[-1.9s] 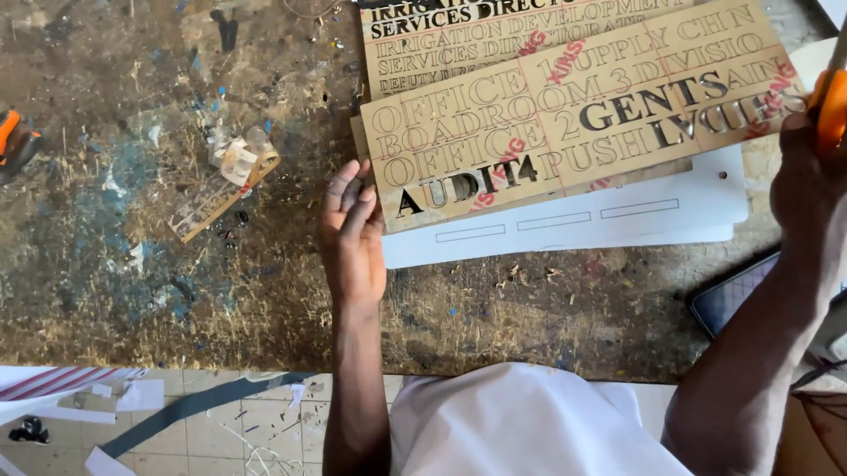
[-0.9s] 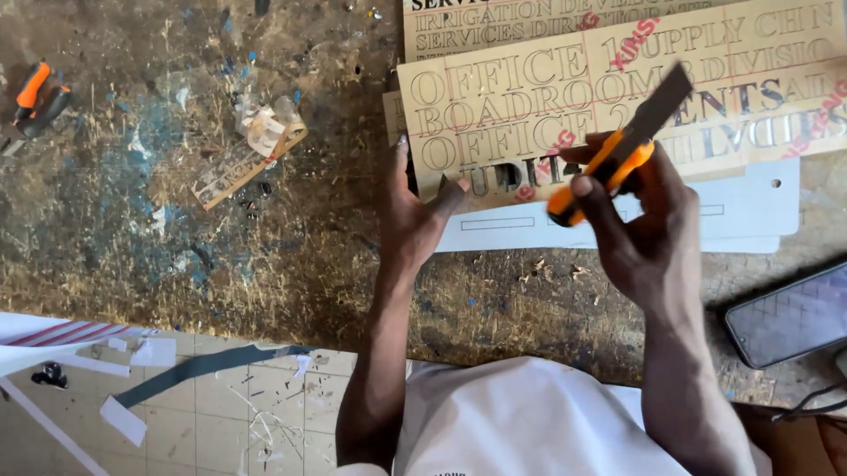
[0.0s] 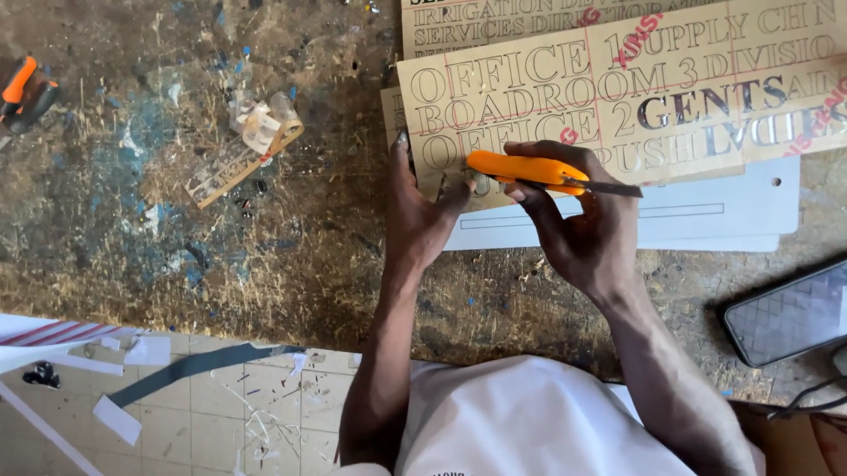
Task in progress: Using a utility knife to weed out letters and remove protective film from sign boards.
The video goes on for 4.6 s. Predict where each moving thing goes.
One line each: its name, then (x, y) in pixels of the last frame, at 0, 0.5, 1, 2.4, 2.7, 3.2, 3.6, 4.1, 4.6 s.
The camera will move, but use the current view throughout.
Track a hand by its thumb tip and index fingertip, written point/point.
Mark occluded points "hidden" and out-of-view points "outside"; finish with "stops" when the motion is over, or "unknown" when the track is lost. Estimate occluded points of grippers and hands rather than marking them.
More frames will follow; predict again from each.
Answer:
orange utility knife: (549, 175) (537, 201) (538, 221) (523, 227) (527, 231) (543, 207) (618, 174) (729, 166) (740, 194)
left hand: (479, 179)/(416, 121) (472, 177)/(415, 121) (477, 183)/(409, 127) (458, 181)/(413, 137) (459, 190)/(414, 134) (458, 197)/(419, 130) (461, 195)/(417, 130) (439, 169)/(415, 134) (440, 143)/(434, 123)
right hand: (515, 189)/(527, 147) (526, 229)/(537, 163) (541, 244)/(534, 190) (529, 243)/(524, 203) (527, 250)/(529, 212) (565, 217)/(553, 190) (625, 190)/(615, 145) (704, 190)/(704, 176) (727, 199)/(709, 184)

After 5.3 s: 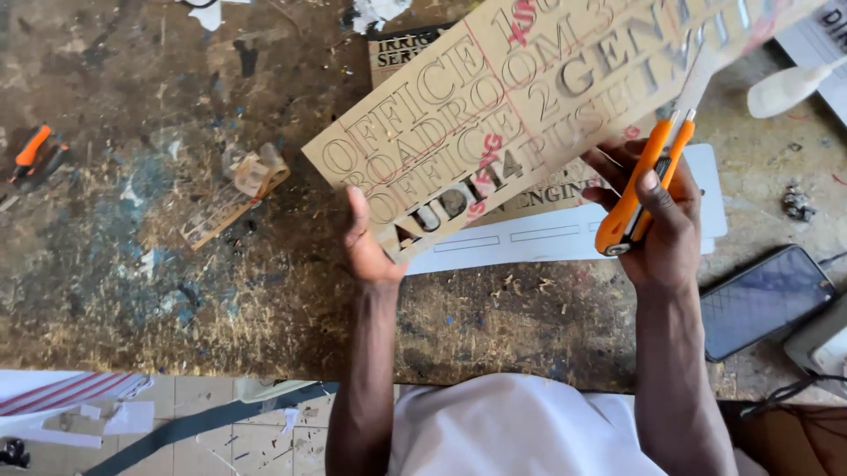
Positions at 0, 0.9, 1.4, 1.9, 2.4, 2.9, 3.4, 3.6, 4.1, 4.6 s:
orange utility knife: (655, 165) (611, 172) (581, 175) (504, 192) (449, 212) (363, 201) (349, 213) (356, 219) (492, 221) (499, 281)
brown letter sheet reading OFFICE, GENTS, AUDIT 4: (556, 86) (564, 104) (388, 86) (267, 133) (280, 134) (242, 125) (185, 120) (193, 116) (197, 106) (197, 106)
left hand: (353, 183)/(376, 156) (337, 192)/(354, 171) (284, 219)/(303, 176) (227, 254)/(240, 234) (313, 253)/(317, 235) (292, 253)/(292, 235) (212, 251)/(230, 245) (228, 254)/(249, 258) (401, 223)/(392, 201) (433, 247)/(418, 203)
right hand: (645, 171)/(628, 149) (606, 183)/(591, 163) (569, 184)/(555, 164) (491, 202)/(483, 185) (434, 227)/(429, 210) (350, 203)/(343, 195) (337, 212)/(327, 207) (348, 225)/(337, 220) (493, 241)/(480, 212) (514, 305)/(498, 264)

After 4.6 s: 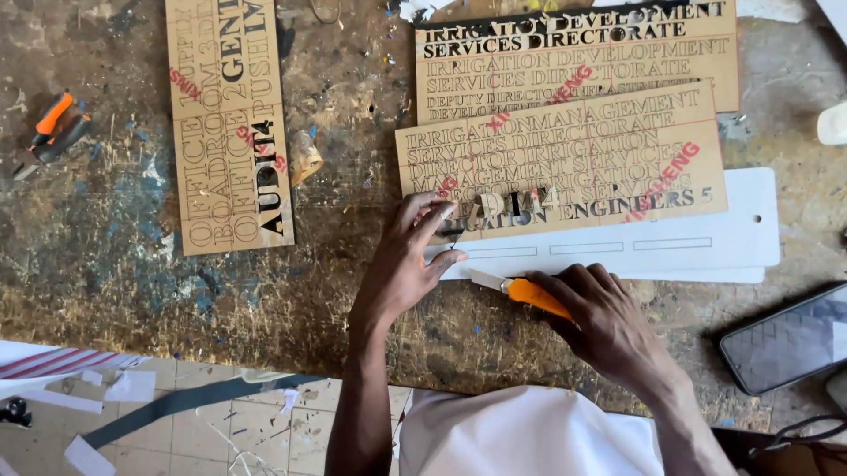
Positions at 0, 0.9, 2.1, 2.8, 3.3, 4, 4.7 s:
brown letter sheet reading IRRIGATION ENGINEERS 5: (562, 163) (560, 159) (598, 45) (589, 64) stops
cut-out letter U: (467, 213) (467, 213) hidden hidden (461, 75) (520, 200) (543, 213)
cut-out letter D: (491, 205) (491, 205) (491, 205) (503, 132) (514, 71) (578, 213) (578, 210)
left hand: (466, 254)/(453, 206) (436, 210)/(390, 169) (499, 105)/(489, 65) (506, 111)/(501, 43) (478, 83)/(467, 40) (533, 215)/(540, 173) (567, 251)/(562, 177)
right hand: (544, 320)/(530, 276) (683, 189)/(696, 159) (612, 105)/(621, 55) (504, 107)/(501, 77) (514, 79)/(519, 53) (579, 229)/(585, 202) (589, 227)/(595, 196)

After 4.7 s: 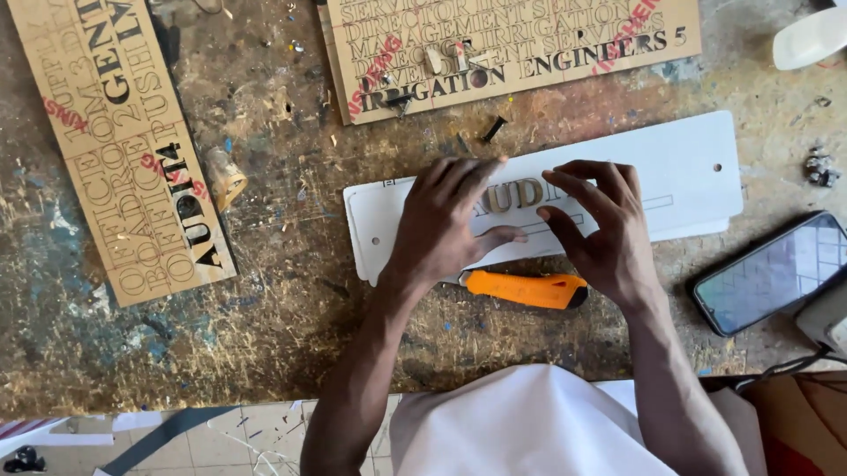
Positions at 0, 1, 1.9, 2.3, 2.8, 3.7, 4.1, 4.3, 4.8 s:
cut-out letter A: (396, 100) (375, 101) (443, 212) (489, 212) (454, 221) (460, 208) (462, 208) (468, 209) (474, 208)
cut-out letter D: (529, 193) (528, 193) (490, 205) (523, 191) stops
cut-out letter I: (494, 130) (494, 130) (494, 130) (494, 130) (494, 130) (494, 130) (527, 116) (575, 161) (549, 185)
left hand: (525, 236)/(507, 159) (426, 136)/(397, 102) (453, 207)/(454, 195) (497, 223)/(490, 200) (460, 236)/(454, 220) (469, 224)/(465, 199) (465, 225)/(459, 192) (483, 215)/(483, 189) (493, 209)/(495, 188)
right hand: (544, 208)/(545, 174) (545, 197)/(547, 163) (483, 217)/(477, 189) (517, 217)/(516, 194) (487, 233)/(478, 217) (513, 178)/(503, 161) (528, 107)/(517, 107) (585, 164)/(570, 134) (559, 184)/(550, 174)

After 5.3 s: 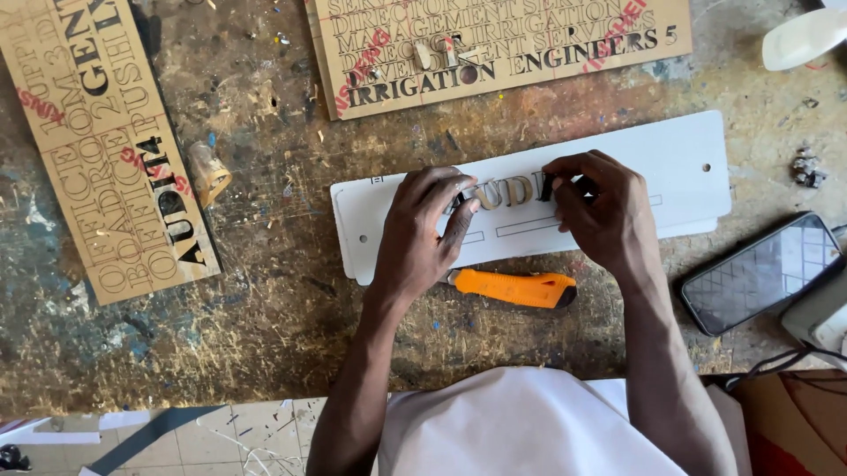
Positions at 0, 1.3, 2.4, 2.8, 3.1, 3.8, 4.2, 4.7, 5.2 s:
cut-out numeral 4: (470, 56) (470, 56) (470, 56) (470, 56) (500, 76) (574, 125) (603, 174) stops
left hand: (471, 203)/(475, 181) (471, 187)/(473, 165) (537, 208)/(521, 177) (544, 192)/(511, 154) (485, 66)/(456, 44) (548, 141)/(573, 123) (602, 187)/(640, 130) (548, 156)/(556, 111) (431, 86)/(426, 66)
right hand: (560, 185)/(546, 176) (556, 188)/(544, 182) (564, 207)/(545, 174) (553, 202)/(543, 165) (570, 187)/(565, 131) (596, 156)/(597, 122) (612, 179)/(606, 167) (608, 184)/(611, 172) (596, 160)/(598, 130)

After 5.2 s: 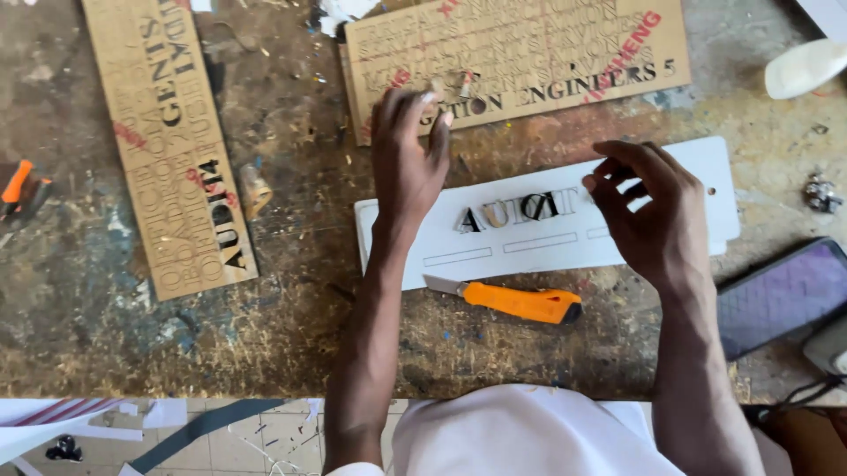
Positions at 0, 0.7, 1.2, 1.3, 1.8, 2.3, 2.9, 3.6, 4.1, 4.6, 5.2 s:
orange utility knife: (507, 299) (507, 299) (507, 299) (507, 299) (507, 299) (507, 299) (507, 299) (507, 299) (507, 299) (501, 292) (594, 220)
cut-out letter T: (467, 83) (531, 65) (566, 197) (566, 199) hidden hidden (575, 199) (575, 199) (575, 199) (575, 199) hidden
left hand: (443, 114)/(439, 97) (443, 99)/(435, 74) (465, 121)/(465, 99) (461, 124)/(458, 104) (414, 105)/(412, 87) (382, 99)/(378, 67) (516, 140)/(532, 109) (829, 154)/(838, 134) (505, 157)/(512, 139) (454, 223)/(458, 201) (465, 237)/(474, 211)
right hand: (592, 180)/(593, 153) (522, 84)/(524, 46) (566, 214)/(558, 181) (567, 218)/(559, 182) (532, 152)/(521, 130) (485, 98)/(484, 96) (598, 132)/(588, 119) (836, 199)/(846, 171) (828, 149)/(825, 131) (494, 321)/(495, 291) (605, 249)/(606, 211)

